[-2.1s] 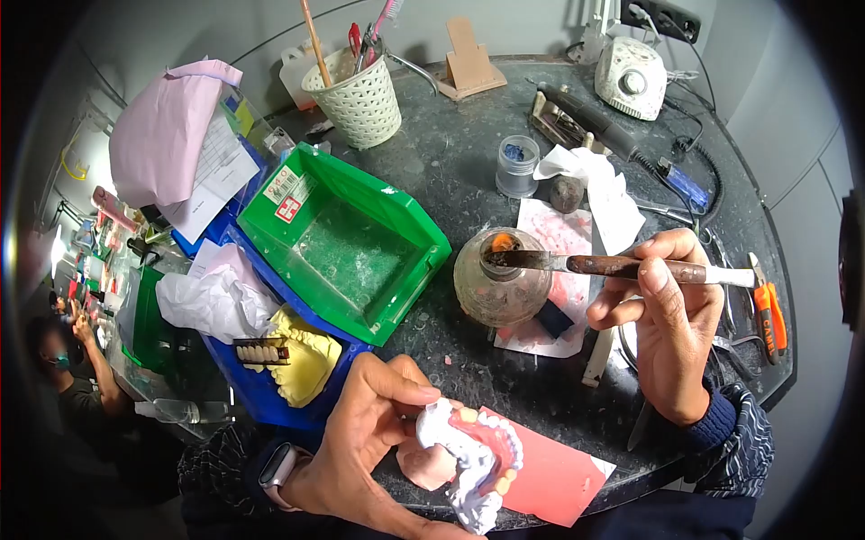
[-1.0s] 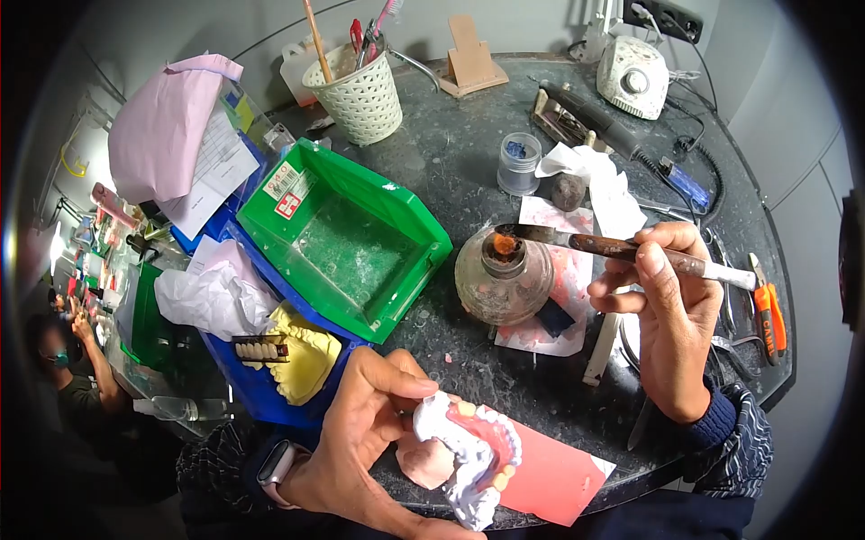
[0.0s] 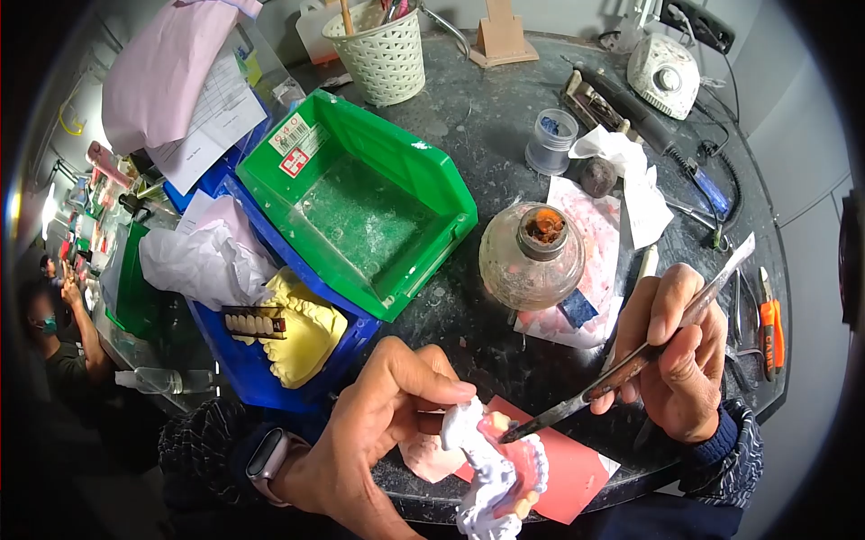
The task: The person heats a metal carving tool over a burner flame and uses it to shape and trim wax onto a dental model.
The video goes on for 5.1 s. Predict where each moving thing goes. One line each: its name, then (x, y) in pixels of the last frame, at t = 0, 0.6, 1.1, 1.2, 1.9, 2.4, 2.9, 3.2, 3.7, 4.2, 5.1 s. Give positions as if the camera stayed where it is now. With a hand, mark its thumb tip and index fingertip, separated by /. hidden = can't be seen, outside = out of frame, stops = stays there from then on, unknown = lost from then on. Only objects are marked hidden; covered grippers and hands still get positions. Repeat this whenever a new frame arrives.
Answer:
white dental model with pink wax: (497, 468) (497, 468) (496, 465) (495, 465) (494, 463) (492, 463) (494, 460) (496, 459) (492, 459) (474, 469) (466, 470)
wooden-handled wax knife: (635, 362) (639, 368) (641, 382) (643, 392) (600, 479) (600, 492) (597, 499) (598, 496) (618, 491) (626, 485) (659, 462)
left hand: outside/(452, 391) outside/(449, 383) outside/(477, 402) outside/(478, 399) outside/(474, 397) outside/(471, 392) outside/(462, 375) outside/(472, 385) outside/(473, 381) outside/(502, 379) outside/(482, 385)
right hand: (705, 336)/(653, 327) (709, 363)/(657, 338) (694, 390)/(663, 355) (691, 416)/(673, 362) outside/(644, 499) outside/(643, 514) outside/(635, 521) outside/(642, 516) outside/(671, 502) outside/(639, 492) (616, 516)/(655, 456)

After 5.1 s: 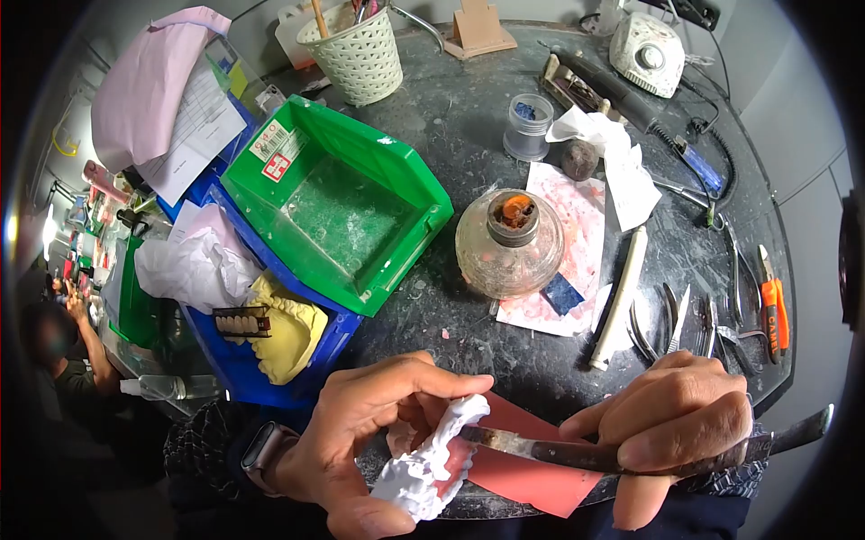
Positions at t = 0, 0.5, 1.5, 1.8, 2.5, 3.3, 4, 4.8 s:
white dental model with pink wax: (432, 462) (431, 457) (404, 431) (387, 387) (368, 377) (426, 431) (438, 455) (434, 452)
wooden-handled wax knife: (635, 460) (634, 459) (656, 435) (717, 298) (692, 369) (661, 243) (587, 476) (598, 458)
left hand: (401, 536)/(459, 376) (403, 530)/(462, 370) (269, 388)/(469, 366) (296, 289)/(448, 342) (307, 296)/(409, 345) (465, 460)/(411, 370) (462, 447)/(466, 415) (468, 433)/(448, 376)
right hand: (590, 518)/(628, 455) (595, 515)/(637, 453) (691, 475)/(723, 387) (769, 313)/(746, 280) (652, 390)/(689, 353) (662, 258)/(674, 226) (644, 522)/(690, 428) (630, 503)/(672, 421)

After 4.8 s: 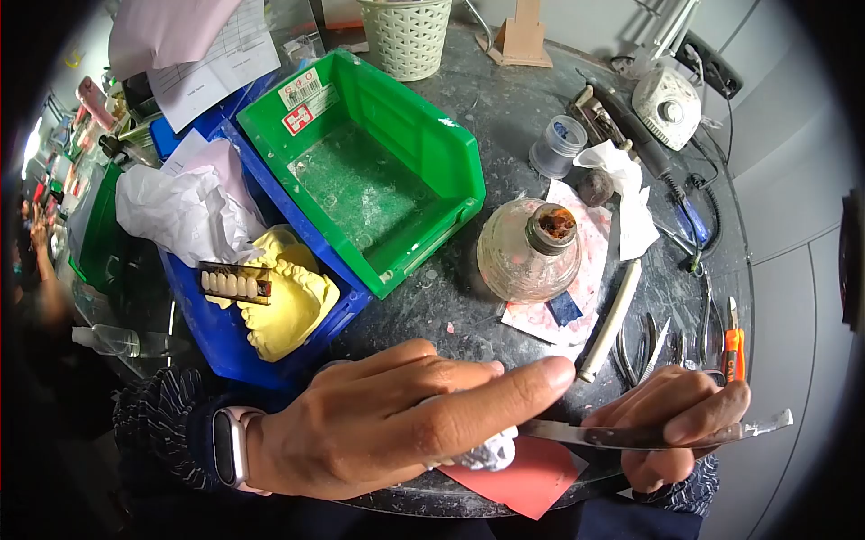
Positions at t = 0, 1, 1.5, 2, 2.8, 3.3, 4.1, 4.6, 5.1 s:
white dental model with pink wax: (480, 445) (488, 490) (461, 521) (510, 423) (512, 432) (502, 430) stops
wooden-handled wax knife: (649, 437) (526, 450) stops
steel scalpel: (653, 358) (653, 358) (665, 367) (684, 382) (604, 446) (530, 451) (521, 439) stops
left hand: (494, 428)/(533, 366) (501, 516)/(543, 438) (479, 533)/(532, 483) (410, 438)/(462, 381) (541, 459)/(459, 390) (495, 401)/(437, 391) (499, 396)/(450, 395) (515, 407)/(460, 400) (516, 409)/(462, 401)
right hand: (657, 482)/(687, 414) (651, 413)/(647, 400) (692, 403)/(723, 385) (705, 422)/(724, 367) (622, 489)/(623, 445) (572, 485)/(577, 461) (554, 470)/(563, 451) (553, 467)/(566, 456) (542, 465)/(561, 449)

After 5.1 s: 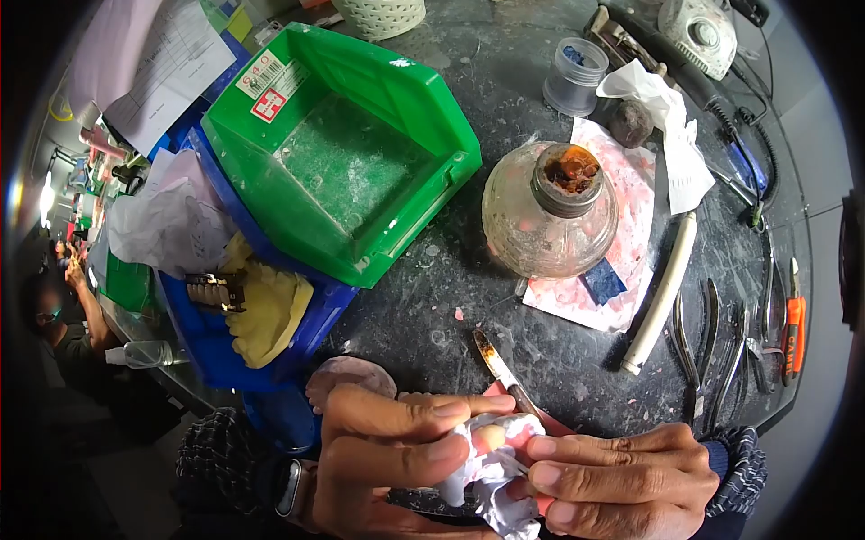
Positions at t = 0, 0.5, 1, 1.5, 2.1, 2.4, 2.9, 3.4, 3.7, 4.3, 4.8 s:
white dental model with pink wax: (493, 467) (501, 465) (491, 476) (499, 496) (507, 486) (510, 485) (489, 482) (494, 497) (495, 497) (501, 493) (502, 492)
steel scalpel: (524, 466) (533, 467) (610, 506) (631, 514) (618, 510) (618, 509) (636, 509) (587, 516) (585, 519) (573, 507) (624, 513)
left hand: (521, 433)/(431, 434) (516, 431)/(443, 446) (509, 440)/(399, 434) (537, 485)/(395, 469) (487, 507)/(385, 454) (478, 505)/(392, 453) (476, 454)/(397, 415) outside/(508, 446) (535, 536)/(469, 463) (498, 461)/(421, 454) (493, 475)/(421, 445)
right hand: (542, 509)/(566, 496) (549, 499)/(581, 495) outside/(638, 528) (573, 535)/(602, 516) (556, 512)/(592, 493) (553, 509)/(586, 492) (610, 531)/(641, 517) (562, 520)/(598, 518) (578, 520)/(618, 523) (548, 512)/(585, 512) (567, 502)/(596, 492)

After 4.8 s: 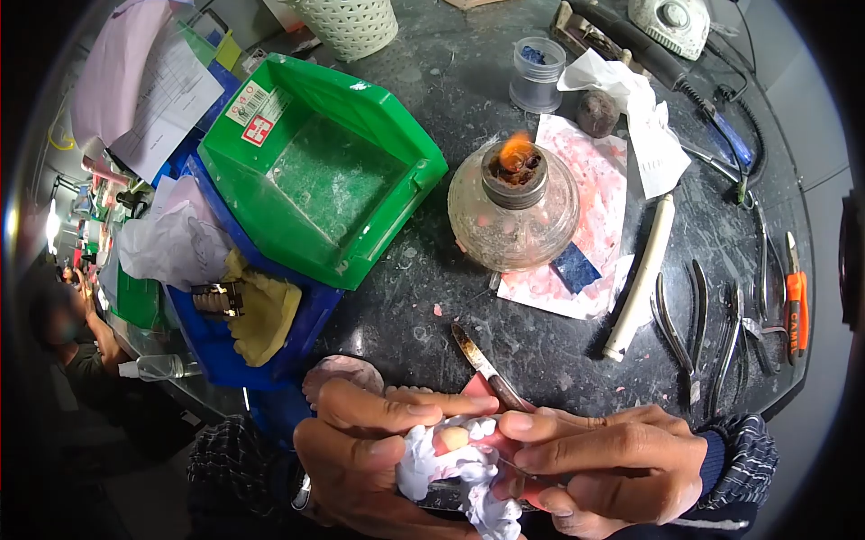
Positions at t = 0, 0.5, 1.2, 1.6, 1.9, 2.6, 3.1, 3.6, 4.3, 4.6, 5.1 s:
white dental model with pink wax: (459, 468) (453, 469) (403, 458) (402, 459) (401, 457) (409, 458) (417, 458) (408, 456) (402, 471) stops
steel scalpel: (595, 499) (550, 489) (570, 498) (577, 488) (576, 484) (573, 471) (580, 470) (563, 473) (559, 518) (561, 511) (561, 491)
left hand: (445, 449)/(386, 423) (375, 445)/(365, 401) (405, 516)/(459, 401) outside/(468, 390) outside/(471, 384) outside/(474, 377) outside/(477, 376) outside/(469, 378) (431, 526)/(439, 396) (422, 521)/(435, 400) (421, 524)/(434, 402)
right hand: (535, 487)/(562, 476) (532, 495)/(542, 489) (534, 516)/(570, 503) (508, 503)/(543, 481) (511, 498)/(542, 480) (502, 483)/(550, 453) (528, 470)/(576, 443) (522, 492)/(587, 455) (526, 529)/(515, 501) (524, 514)/(505, 506) (535, 512)/(523, 489)

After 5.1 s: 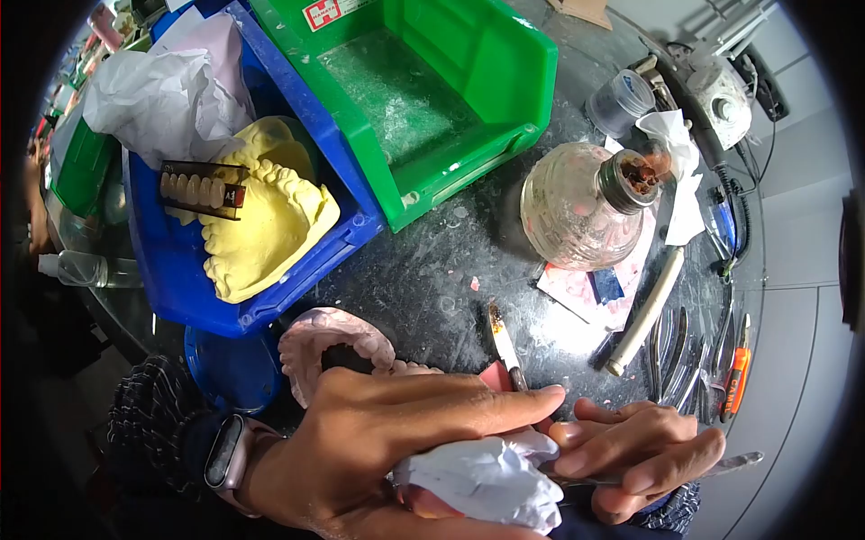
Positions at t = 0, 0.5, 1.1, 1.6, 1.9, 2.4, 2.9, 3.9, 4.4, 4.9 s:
white dental model with pink wax: (484, 478) (483, 475) (483, 478) (486, 485) (487, 483) (480, 503) (521, 438) (552, 416) (585, 457) (582, 459)
steel scalpel: (635, 477) (627, 499) (628, 498) (634, 496) (654, 465) (694, 385) (734, 373) (713, 413) (678, 478) (695, 456)
left hand: (508, 534)/(543, 389) (510, 532)/(539, 389) (505, 536)/(540, 394) (486, 530)/(533, 397) (497, 528)/(535, 396) outside/(592, 394) (502, 485)/(527, 354) (543, 522)/(519, 296) outside/(564, 330) outside/(540, 332)
right hand: (588, 505)/(617, 476) (572, 514)/(610, 488) (598, 536)/(597, 513) (568, 520)/(603, 483) (640, 484)/(671, 426) (741, 354)/(712, 327) (737, 384)/(744, 327) (689, 418)/(706, 390) (636, 479)/(660, 483) (626, 473)/(642, 467)

